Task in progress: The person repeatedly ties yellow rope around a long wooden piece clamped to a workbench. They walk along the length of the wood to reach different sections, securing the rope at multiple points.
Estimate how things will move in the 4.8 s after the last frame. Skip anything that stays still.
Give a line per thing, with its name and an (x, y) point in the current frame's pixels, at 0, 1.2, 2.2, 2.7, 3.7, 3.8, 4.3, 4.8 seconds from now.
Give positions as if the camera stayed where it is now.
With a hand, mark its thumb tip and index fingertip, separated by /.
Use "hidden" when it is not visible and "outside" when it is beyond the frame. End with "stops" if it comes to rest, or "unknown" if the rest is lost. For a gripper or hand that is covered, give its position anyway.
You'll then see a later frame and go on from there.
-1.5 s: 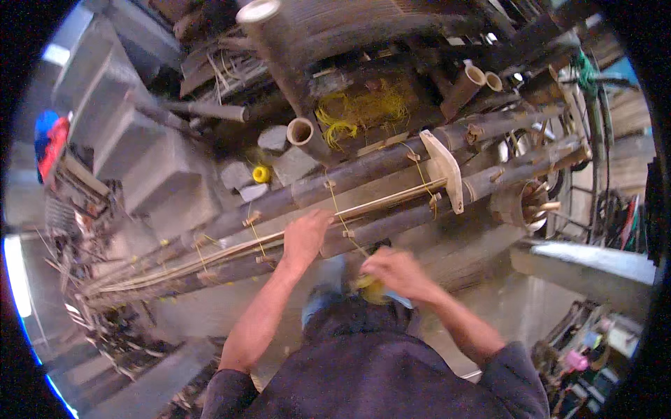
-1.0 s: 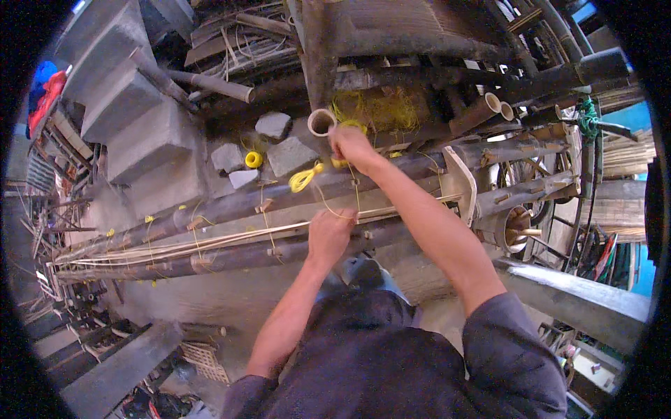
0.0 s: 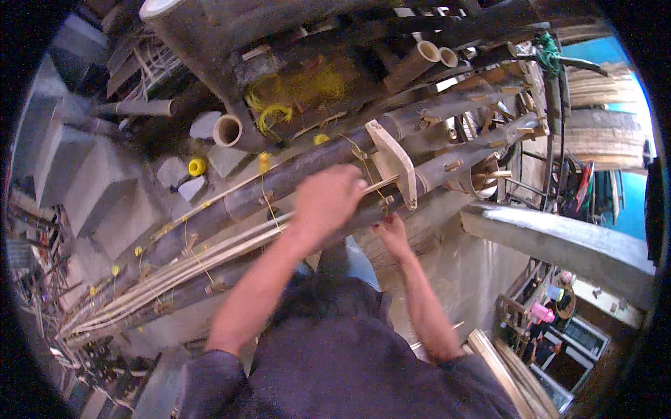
yellow rope with bundled ends: (372, 180) (365, 181) (377, 168) (382, 163) (382, 163) hidden hidden hidden
yellow rope with bundled ends: (197, 257) hidden (177, 246) (203, 267) (192, 266) stops
yellow rope with bundled ends: (151, 290) (151, 290) (151, 290) (151, 290) (148, 280) (159, 267) (165, 284) (183, 262)
yellow rope with bundled ends: (122, 306) (122, 306) (122, 306) (122, 306) (122, 306) (122, 306) (122, 306) (137, 304)
left hand: (358, 184)/(351, 175) (316, 95)/(304, 103) (214, 261)/(213, 259) (182, 245)/(198, 249) (166, 284)/(165, 276) (164, 280)/(166, 275) (138, 233)/(146, 241) (102, 263)/(105, 251)
right hand: (375, 230)/(382, 212) (360, 272)/(365, 269) (133, 222)/(142, 214) (222, 316)/(229, 313) (103, 265)/(107, 260) (128, 234)/(136, 235) (195, 332)/(199, 328) (160, 332)/(161, 323)

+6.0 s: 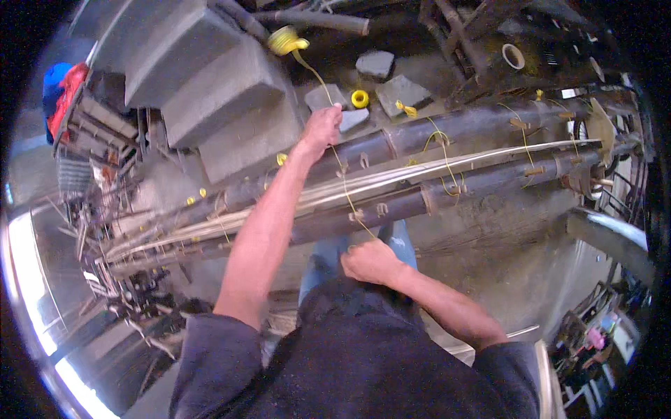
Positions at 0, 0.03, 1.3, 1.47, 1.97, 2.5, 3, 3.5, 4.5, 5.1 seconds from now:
yellow rope with bundled ends: (347, 194) (348, 193) (384, 167) (384, 167) (384, 167) (384, 167) (384, 167) (384, 167) (384, 167) hidden
yellow rope with bundled ends: hidden hidden (265, 197) (272, 185) (277, 209) (259, 204) stops
yellow rope with bundled ends: hidden hidden (184, 227) (184, 227) (184, 227) (184, 227) (184, 227) (184, 227) (184, 227) (191, 208)
left hand: (339, 103)/(335, 121) (339, 105)/(335, 122) (282, 201)/(279, 202) (285, 200)/(281, 200) (277, 142)/(286, 147) (214, 224)/(212, 215) (240, 217)/(240, 205) (242, 213)/(241, 209) (169, 202)/(172, 189) (201, 220)/(202, 216)
right hand: (353, 267)/(357, 265) (352, 266)/(352, 261) (277, 155)/(280, 130) (264, 132)/(271, 122) (288, 266)/(284, 257) (337, 298)/(337, 285) (211, 241)/(217, 238) (210, 217)/(220, 223) (219, 275)/(221, 278) (180, 176)/(188, 171)

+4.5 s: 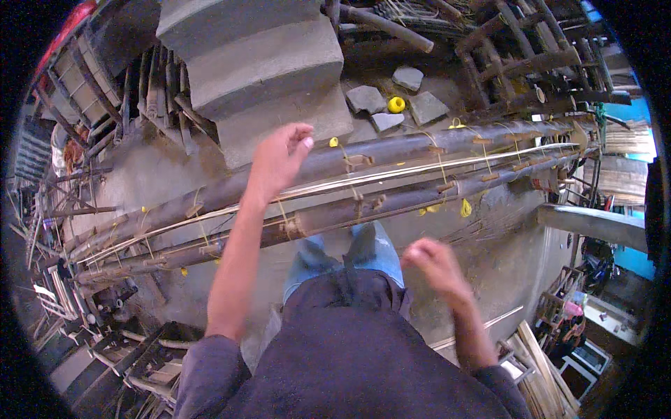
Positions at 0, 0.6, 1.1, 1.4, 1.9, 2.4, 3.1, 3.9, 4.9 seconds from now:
yellow rope with bundled ends: (351, 183) (328, 166) (343, 196) (341, 192) (351, 186) (361, 180) stops
yellow rope with bundled ends: (283, 213) (283, 213) (283, 213) (276, 226) (267, 243) (297, 206) (336, 189) stops
yellow rope with bundled ends: (201, 225) (201, 225) (201, 225) (201, 225) (201, 225) (201, 225) (220, 223) (178, 217) (163, 242)
left hand: (312, 144)/(308, 129) (351, 182)/(347, 179) (343, 156)/(349, 168) (319, 119)/(311, 124) (279, 204)/(276, 200) (274, 201)/(271, 200) (210, 124)/(215, 112) (202, 220)/(204, 217) (151, 218)/(155, 208)
right hand: (408, 250)/(405, 255) (321, 115)/(329, 115) (318, 263)/(324, 262) (342, 285)/(332, 269) (213, 232)/(226, 224) (264, 263)/(273, 262) (228, 267)/(234, 257) (174, 210)/(184, 213) (174, 280)/(176, 278)

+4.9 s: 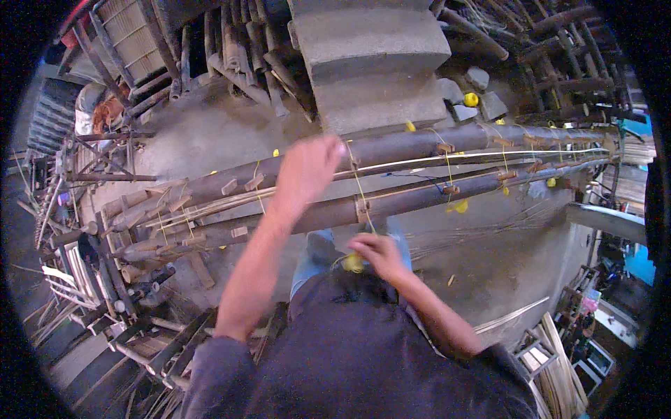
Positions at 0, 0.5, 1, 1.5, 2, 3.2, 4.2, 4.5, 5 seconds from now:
yellow rope with bundled ends: (360, 189) (446, 165) (446, 165) (446, 165) (446, 165) (446, 165) hidden hidden hidden
yellow rope with bundled ends: (260, 199) (342, 164) (341, 189) (361, 180) stops
yellow rope with bundled ends: (262, 212) (262, 212) (273, 212) (281, 211) (252, 184) (247, 212) hidden hidden (241, 213)
yellow rope with bundled ends: (189, 222) (189, 222) (189, 222) (189, 222) (189, 222) (189, 222) (183, 207) (182, 203) (184, 234)
left hand: (343, 156)/(335, 148) (351, 175)/(349, 171) (342, 107)/(338, 116) (248, 200)/(265, 198) (266, 194)/(268, 190) (255, 198)/(259, 198) (192, 224)/(197, 222) (203, 217)/(204, 220) (172, 166)/(180, 175)
right hand: (354, 242)/(351, 239) (325, 120)/(334, 125) (331, 261)/(332, 259) (279, 253)/(281, 243) (248, 126)/(270, 129) (247, 281)/(257, 283) (147, 239)/(151, 234) (178, 159)/(192, 165) (208, 286)/(213, 282)

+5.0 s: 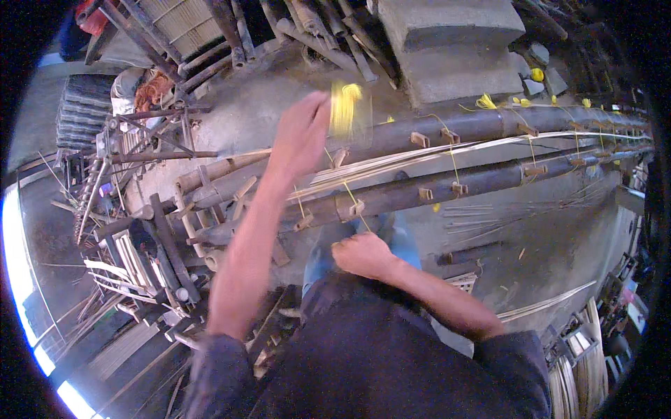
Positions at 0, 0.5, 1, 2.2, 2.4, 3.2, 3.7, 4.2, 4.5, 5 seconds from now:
yellow rope with bundled ends: (301, 204) (301, 204) (301, 204) (291, 176) (306, 168) (291, 190) hidden hidden hidden hidden
left hand: (333, 104)/(332, 120) (272, 148)/(269, 144) (261, 204)/(262, 195) (307, 186)/(305, 189) (305, 182)/(304, 184) (296, 109)/(288, 113) (276, 187)/(266, 180) (486, 175)/(470, 168) (572, 194)/(570, 186) (537, 182)/(535, 175)
right hand: (342, 261)/(346, 256) (324, 253)/(331, 224) (361, 169)/(371, 165) (222, 149)/(231, 140) (317, 137)/(329, 139) (296, 267)/(303, 265) (403, 274)/(406, 268) (440, 270)/(441, 268) (479, 229)/(475, 231) (485, 222)/(484, 224)

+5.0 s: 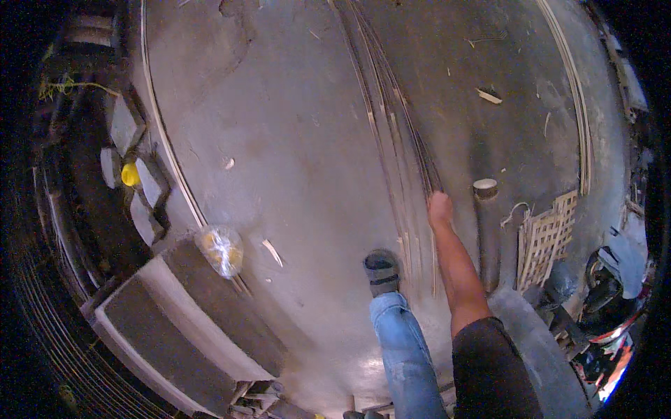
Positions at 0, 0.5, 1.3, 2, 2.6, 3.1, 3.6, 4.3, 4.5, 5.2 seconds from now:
long thin bamboo strip: (377, 141) (377, 141) (386, 154) hidden hidden (172, 120) (172, 120) (172, 120) (172, 120) hidden
left hand: (304, 410)/(291, 404) (300, 404)/(284, 395) (333, 408)/(312, 397) outside outside outside unknown
right hand: (430, 199)/(433, 200) (432, 205)/(435, 208) (394, 203)/(400, 202) unknown

